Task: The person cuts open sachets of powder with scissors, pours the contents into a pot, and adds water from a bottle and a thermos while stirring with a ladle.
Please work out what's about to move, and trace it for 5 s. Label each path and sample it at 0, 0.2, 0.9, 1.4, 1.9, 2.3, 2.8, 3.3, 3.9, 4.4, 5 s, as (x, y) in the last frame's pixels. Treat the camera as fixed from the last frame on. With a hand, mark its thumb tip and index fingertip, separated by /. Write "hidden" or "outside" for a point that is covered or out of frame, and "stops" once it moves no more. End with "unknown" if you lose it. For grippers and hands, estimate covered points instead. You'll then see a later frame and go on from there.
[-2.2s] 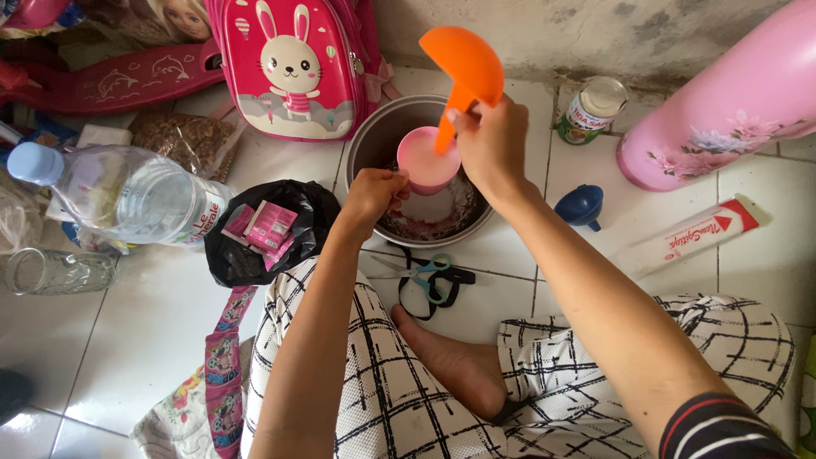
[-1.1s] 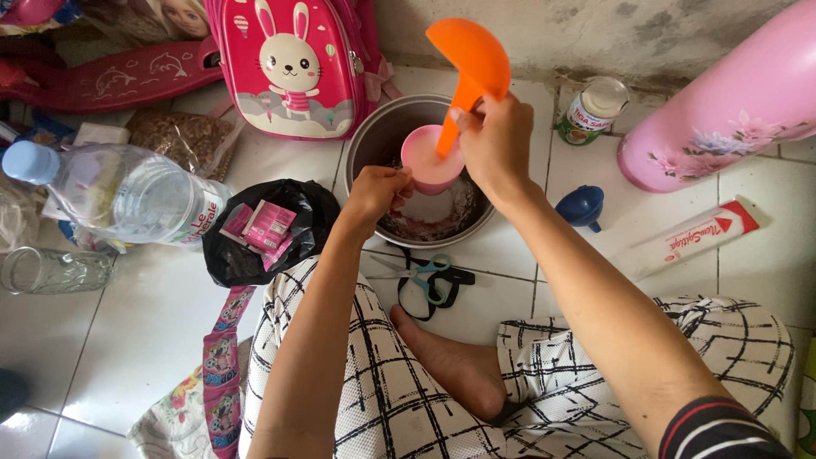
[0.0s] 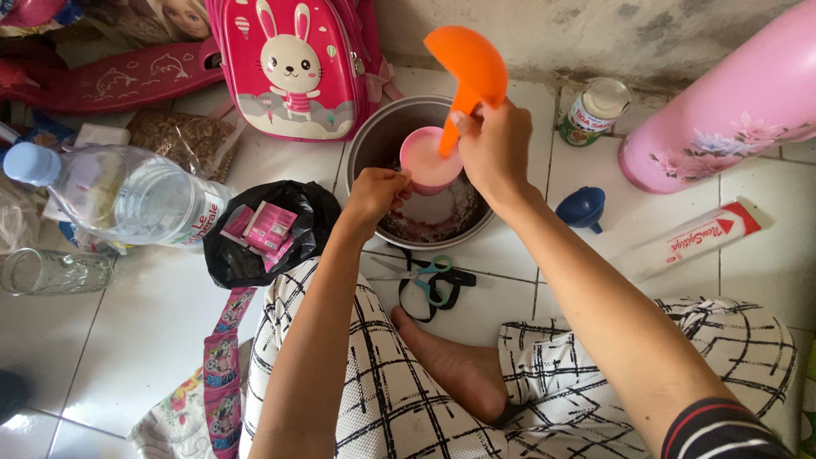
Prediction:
orange plastic ladle: (467, 89) (466, 92) (481, 91) (517, 96) (536, 103) (535, 116) (540, 129) (562, 106) (478, 139) (486, 155) (502, 164)
small pink cup with handle: (431, 159) (430, 161) (400, 156) (400, 150) (409, 123) (409, 117) (405, 139) (399, 140) (335, 127) (341, 132) (340, 120)
left hand: (409, 171)/(411, 191) (408, 174)/(407, 192) (395, 169)/(382, 176) (404, 174)/(390, 176) (395, 172)/(393, 164) (392, 168)/(393, 159) (384, 164)/(379, 165) (378, 166)/(374, 170) (326, 163)/(341, 174) (330, 164)/(347, 176) (337, 154)/(345, 161)
right hand: (453, 116)/(462, 110) (450, 119)/(456, 115) (460, 110)/(465, 110) (496, 114)/(497, 115) (510, 121)/(512, 120) (511, 136)/(515, 129) (524, 148)/(528, 147) (541, 119)/(542, 114) (479, 140)/(480, 139) (440, 165)/(442, 166) (465, 172)/(460, 167)

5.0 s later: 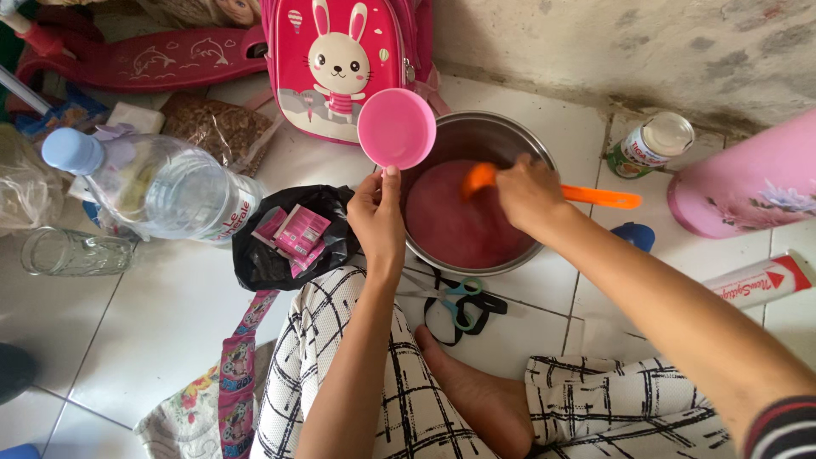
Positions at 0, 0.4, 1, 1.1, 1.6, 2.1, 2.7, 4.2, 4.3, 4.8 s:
orange plastic ladle: (556, 191) (580, 215) (535, 166) (555, 163) (520, 205) (516, 210) (564, 206) (505, 174) (509, 174) (515, 205)
right hand: (514, 195)/(508, 188) (526, 225)/(509, 228) (490, 175)/(488, 166) (508, 176)/(506, 173) (480, 204)/(475, 207) (476, 204)/(468, 199) (517, 215)/(512, 218) (506, 177)/(500, 179) (512, 177)/(505, 174) (489, 204)/(467, 190)

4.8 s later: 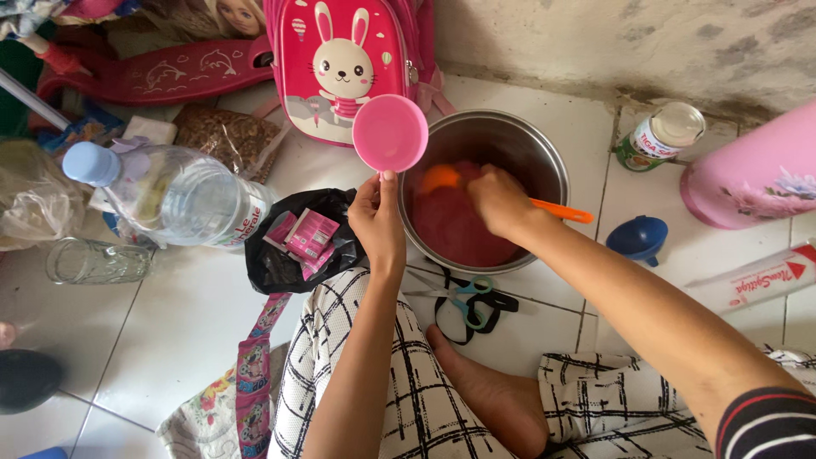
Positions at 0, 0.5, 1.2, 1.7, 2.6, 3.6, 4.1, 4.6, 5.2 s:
orange plastic ladle: (516, 201) (491, 215) (514, 197) stops
small pink cup with handle: (390, 134) (389, 136) (609, 283) (572, 265) (564, 266) stops
large clear water bottle: (181, 195) (181, 195) (181, 195) (181, 195) (193, 195) (161, 274) (710, 249) (757, 271) (769, 293)
light blue bottle cap: (90, 163) (90, 163) (90, 163) (90, 163) (62, 155) (585, 167) hidden hidden outside
left hand: (386, 171)/(388, 173) (384, 176)/(390, 182) (578, 293)/(564, 301) (515, 292)/(502, 281) (124, 142)/(106, 147) (26, 246)/outside outside outside/(787, 205) (678, 246)/(664, 236)
right hand: (487, 201)/(465, 188) (495, 196)/(483, 192) (666, 104)/(665, 94) (378, 162)/(377, 142) (96, 162)/(83, 136) (589, 120)/(547, 154) outside/(768, 225) outside outside

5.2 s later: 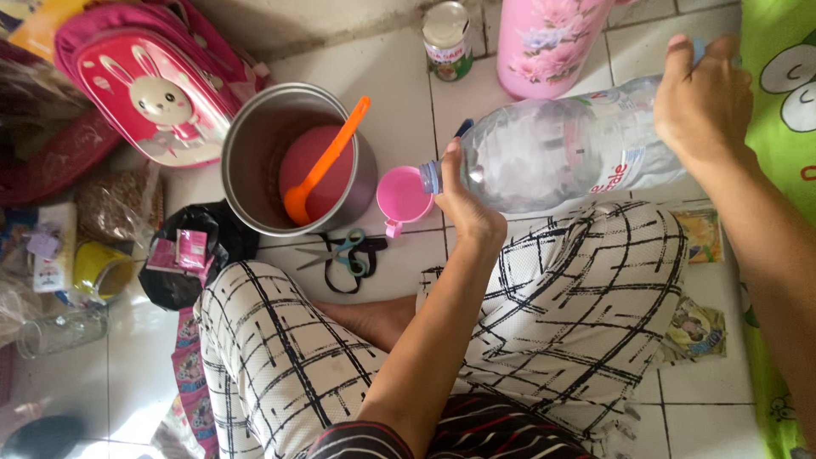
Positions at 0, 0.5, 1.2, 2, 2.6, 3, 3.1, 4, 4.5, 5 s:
small pink cup with handle: (404, 195) (404, 195) (404, 195) (404, 195) (404, 195) (404, 195) (404, 195) (424, 193) (438, 195) (353, 163)
large clear water bottle: (567, 150) (560, 153) (559, 149) (558, 147) (559, 149) (536, 148) (522, 139) (199, 340) (121, 364) (72, 360)
light blue bottle cap: (696, 51) (682, 52) (675, 51) (677, 46) (678, 51) (593, 107) (575, 119) (457, 196) stops
left hand: (451, 147)/(457, 141) (446, 159)/(458, 149) (445, 159)/(457, 150) (445, 156)/(459, 149) (443, 155)/(455, 146) (449, 117)/(448, 101) (451, 106)/(437, 83) (163, 323)/(142, 283) (52, 338)/(27, 314) outside
right hand: (680, 36)/(706, 51) (663, 47)/(707, 55) (655, 49)/(708, 51) (656, 43)/(710, 46) (660, 49)/(712, 50) (666, 70)/(686, 90) (639, 82)/(642, 104) (424, 214)/(422, 222) (454, 212)/(450, 228) (408, 166)/(410, 193)

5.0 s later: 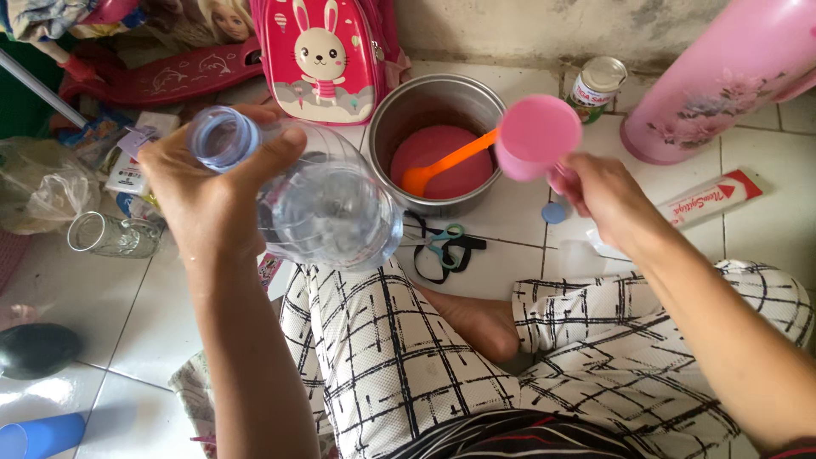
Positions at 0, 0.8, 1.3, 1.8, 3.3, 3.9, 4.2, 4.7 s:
small pink cup with handle: (537, 136) (435, 119) (429, 103) (471, 94) (513, 201) stops
large clear water bottle: (312, 194) (299, 185) (301, 181) (303, 183) (671, 161) (651, 201) (642, 204) (643, 204)
left hand: (293, 134)/(272, 117) (283, 137)/(264, 123) (285, 135)/(266, 121) (284, 136)/(266, 123) (673, 105)/(640, 75) (565, 169)/(550, 173) (546, 180)/(544, 184) (536, 188)/(541, 189)
right hand: (563, 160)/(555, 182) (444, 118)/(462, 127) (437, 135)/(448, 127) (513, 102)/(519, 124) (726, 123)/(699, 128) (715, 154)/(737, 184) (705, 159)/(737, 199) (706, 157)/(734, 194)

